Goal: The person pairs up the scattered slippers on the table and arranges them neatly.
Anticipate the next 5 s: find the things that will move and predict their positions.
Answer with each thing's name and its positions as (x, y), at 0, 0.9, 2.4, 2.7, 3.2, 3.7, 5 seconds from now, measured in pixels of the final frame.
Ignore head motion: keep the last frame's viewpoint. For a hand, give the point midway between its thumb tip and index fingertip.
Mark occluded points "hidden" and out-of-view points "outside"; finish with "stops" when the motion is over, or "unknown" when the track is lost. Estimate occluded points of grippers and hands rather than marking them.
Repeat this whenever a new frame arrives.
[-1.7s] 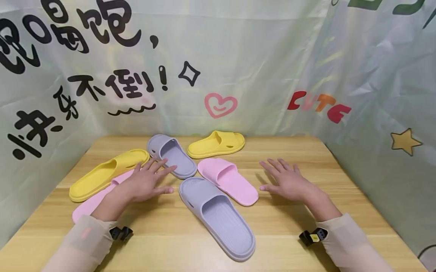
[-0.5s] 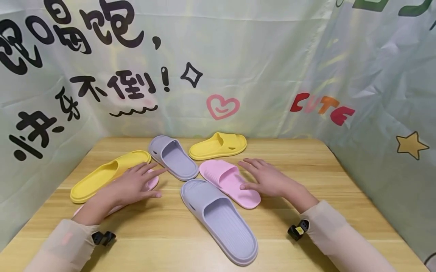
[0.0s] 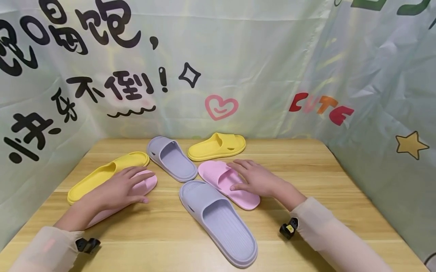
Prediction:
pink slipper: (117, 199) (117, 199) (124, 197) (130, 195) (143, 186) (155, 177) (195, 160)
pink slipper: (229, 184) (229, 184) (232, 185) (233, 185) (239, 184) (246, 182) (265, 178)
left hand: (154, 188) (141, 193) (144, 198) (147, 197) (152, 191) (160, 181) (204, 160)
right hand: (232, 177) (221, 178) (220, 180) (222, 181) (228, 179) (235, 177) (255, 169)

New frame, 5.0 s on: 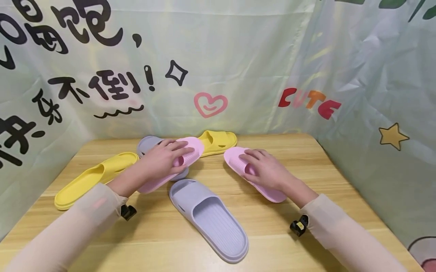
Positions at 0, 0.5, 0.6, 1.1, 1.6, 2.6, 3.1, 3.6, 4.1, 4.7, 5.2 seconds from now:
pink slipper: (172, 165) (188, 162) (191, 162) (203, 158) (218, 155) (238, 160) (243, 166) (249, 170) (254, 173) (258, 176) (262, 178)
pink slipper: (255, 175) (263, 173) (265, 172) (270, 171) (275, 170) (282, 168) (282, 168) (287, 171) (288, 174) (290, 175) (291, 175)
left hand: (193, 159) (209, 154) (212, 153) (225, 148) (240, 143) (256, 144) (260, 149) (266, 156) (271, 158) (272, 162) (275, 163)
right hand: (245, 167) (253, 163) (255, 163) (260, 159) (266, 156) (275, 153) (275, 154) (280, 155) (281, 158) (283, 160) (286, 163)

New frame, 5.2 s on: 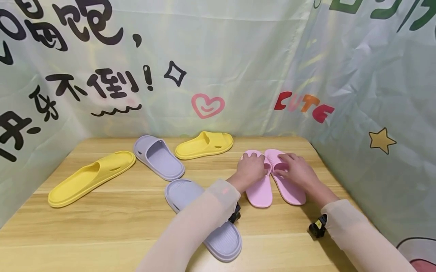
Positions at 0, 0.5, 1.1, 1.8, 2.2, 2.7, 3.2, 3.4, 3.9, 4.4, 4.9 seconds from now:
pink slipper: (257, 179) (263, 181) stops
pink slipper: (285, 177) (288, 179) stops
left hand: (270, 165) (274, 167) (275, 171) (277, 170) (273, 164) (261, 166) (247, 164) (241, 162) (221, 157) (203, 153) (191, 148)
right hand: (281, 164) (291, 164) (290, 165) (288, 165) (283, 161) (270, 162) (261, 165) (256, 168) (244, 172) (231, 178) (217, 187)

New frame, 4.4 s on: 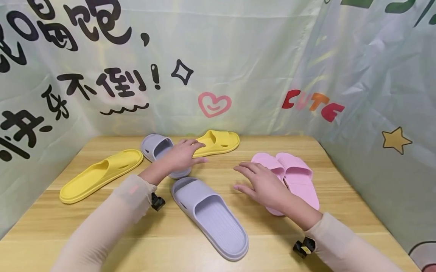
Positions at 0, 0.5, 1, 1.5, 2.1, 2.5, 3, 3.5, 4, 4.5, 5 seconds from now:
lavender slipper: (166, 156) (166, 156) (166, 156) (166, 156) (166, 156) (163, 158) (162, 159) (160, 161) (158, 159) (157, 159) (160, 162)
lavender slipper: (210, 216) (210, 216) (210, 216) (210, 216) (210, 217) (210, 217) (211, 217) (212, 216) (215, 210) (218, 204) (222, 197)
left hand: (210, 152) (197, 146) (188, 142) (181, 143) (179, 145) (178, 145) (172, 143) (171, 143) (171, 142) (171, 140) (175, 143)
right hand: (238, 178) (224, 186) (211, 195) (200, 204) (193, 211) (194, 210) (194, 211) (197, 210) (199, 204) (203, 197) (208, 188)

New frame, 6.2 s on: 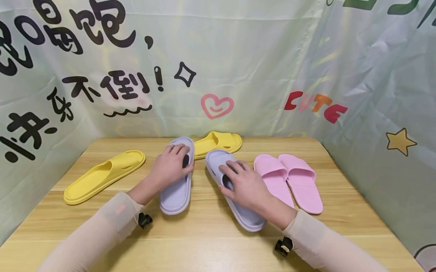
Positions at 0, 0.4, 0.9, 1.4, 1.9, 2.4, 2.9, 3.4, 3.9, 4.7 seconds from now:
lavender slipper: (177, 176) (184, 181) (193, 188) (200, 192) (204, 194) (207, 195) (213, 196) stops
lavender slipper: (235, 190) (238, 188) (241, 188) (242, 189) (243, 190) (243, 191) stops
left hand: (194, 156) (201, 161) (210, 168) (218, 172) (222, 173) (224, 175) (226, 176) stops
right hand: (223, 177) (227, 173) (231, 172) (233, 173) (234, 173) stops

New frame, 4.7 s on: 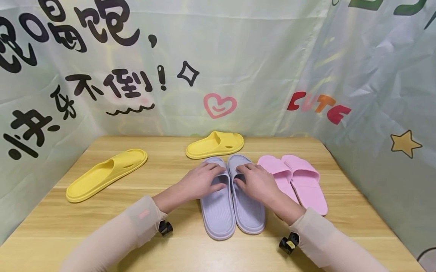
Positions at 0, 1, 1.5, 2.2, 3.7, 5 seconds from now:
left hand: (229, 179) (199, 172) (180, 170) (151, 164) (127, 165) (125, 166)
right hand: (240, 175) (230, 175) (227, 168) (226, 159) (220, 144) (217, 136)

